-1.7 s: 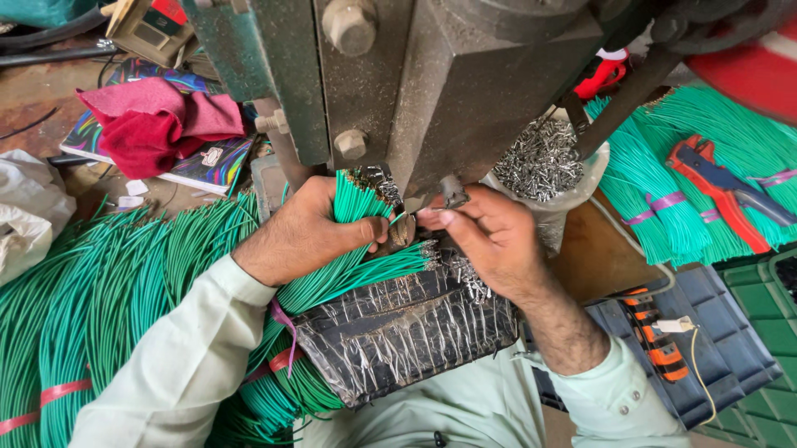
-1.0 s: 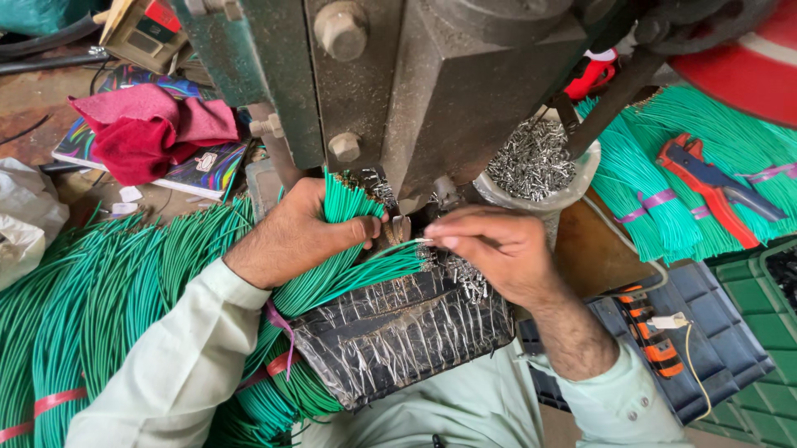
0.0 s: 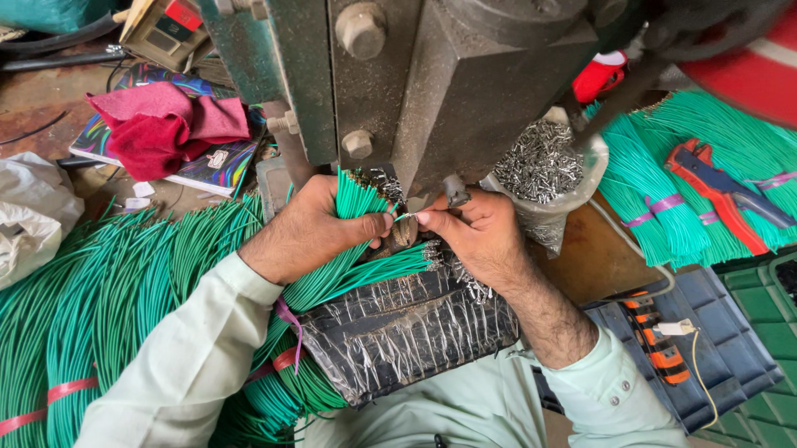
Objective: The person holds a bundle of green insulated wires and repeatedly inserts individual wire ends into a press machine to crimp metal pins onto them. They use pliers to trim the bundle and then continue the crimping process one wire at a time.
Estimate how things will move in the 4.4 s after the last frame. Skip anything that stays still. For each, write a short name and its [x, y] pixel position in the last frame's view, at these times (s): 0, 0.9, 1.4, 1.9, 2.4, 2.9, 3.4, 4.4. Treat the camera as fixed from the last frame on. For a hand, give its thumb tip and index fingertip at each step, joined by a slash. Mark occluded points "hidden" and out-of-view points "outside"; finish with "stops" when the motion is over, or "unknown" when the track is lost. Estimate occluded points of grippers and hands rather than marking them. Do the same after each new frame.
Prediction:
single green wire: hidden hidden hidden [399, 219] [398, 244] hidden hidden hidden
right hand: [424, 215]/[426, 217] [469, 247]/[465, 237] [467, 221]/[461, 212] [426, 216]/[423, 211] [443, 236]/[434, 228] [477, 253]/[470, 235] [466, 212]/[465, 209] [425, 225]/[420, 220]

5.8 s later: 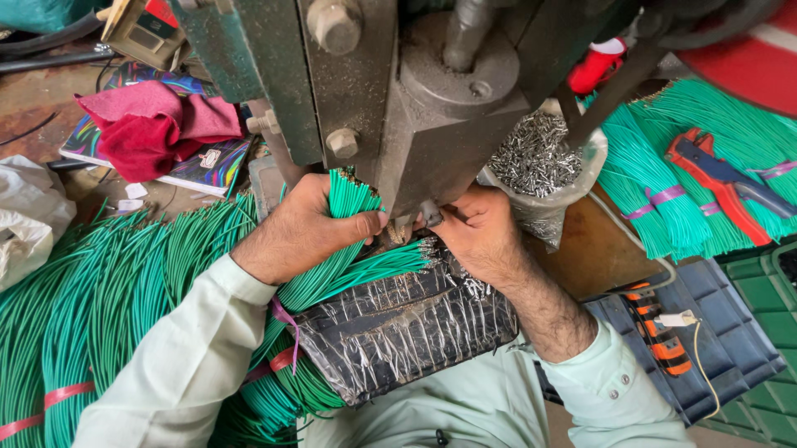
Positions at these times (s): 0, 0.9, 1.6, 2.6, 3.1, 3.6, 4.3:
right hand: [423, 211]/[417, 211] [451, 210]/[446, 204] [423, 218]/[416, 211] [428, 211]/[423, 207] [420, 217]/[417, 213] [472, 261]/[471, 252] [454, 214]/[452, 204]

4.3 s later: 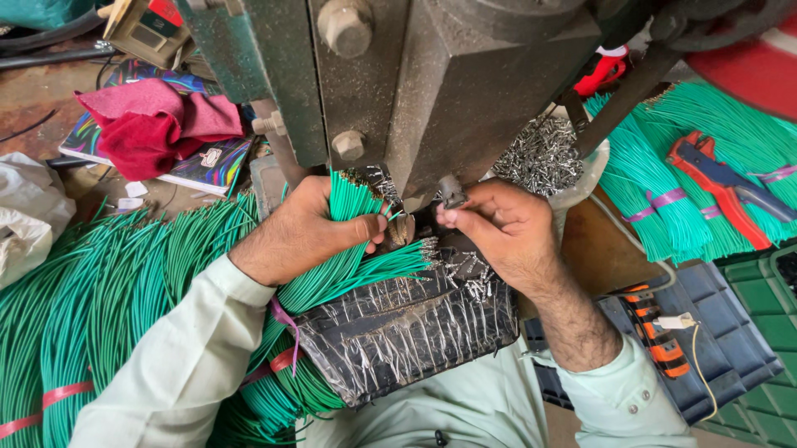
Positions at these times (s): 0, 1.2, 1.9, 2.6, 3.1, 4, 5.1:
single green wire: hidden hidden hidden hidden [393, 216] [397, 239] hidden
right hand: [457, 215]/[455, 205] [458, 266]/[455, 254] [421, 214]/[426, 217] [479, 250]/[478, 241] [448, 211]/[435, 201] [447, 235]/[438, 226] [464, 242]/[465, 233]

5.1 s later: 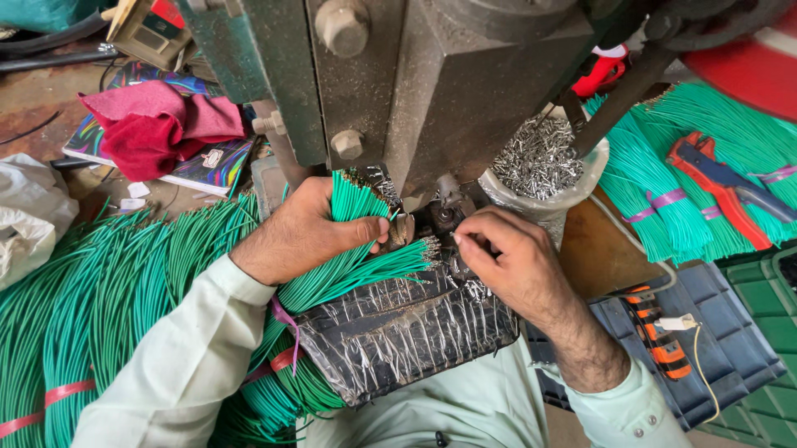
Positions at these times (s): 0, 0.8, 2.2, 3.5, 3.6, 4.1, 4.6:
right hand: [465, 243]/[466, 234] [423, 216]/[426, 218] [430, 215]/[426, 212] [448, 219]/[439, 213] [436, 217]/[430, 206] [428, 213]/[425, 215] [472, 271]/[468, 261]

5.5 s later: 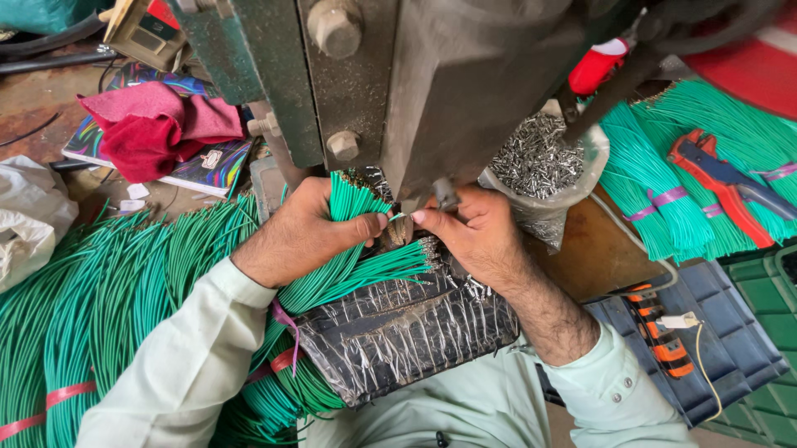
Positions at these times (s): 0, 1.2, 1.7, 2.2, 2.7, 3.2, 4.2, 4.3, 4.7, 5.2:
right hand: [420, 216]/[423, 215] [429, 214]/[426, 211] [421, 217]/[417, 212] [472, 261]/[469, 251] [429, 212]/[425, 209] [421, 217]/[421, 213] [430, 213]/[426, 207] [423, 214]/[423, 214] [419, 215]/[420, 217] [479, 271]/[478, 259]

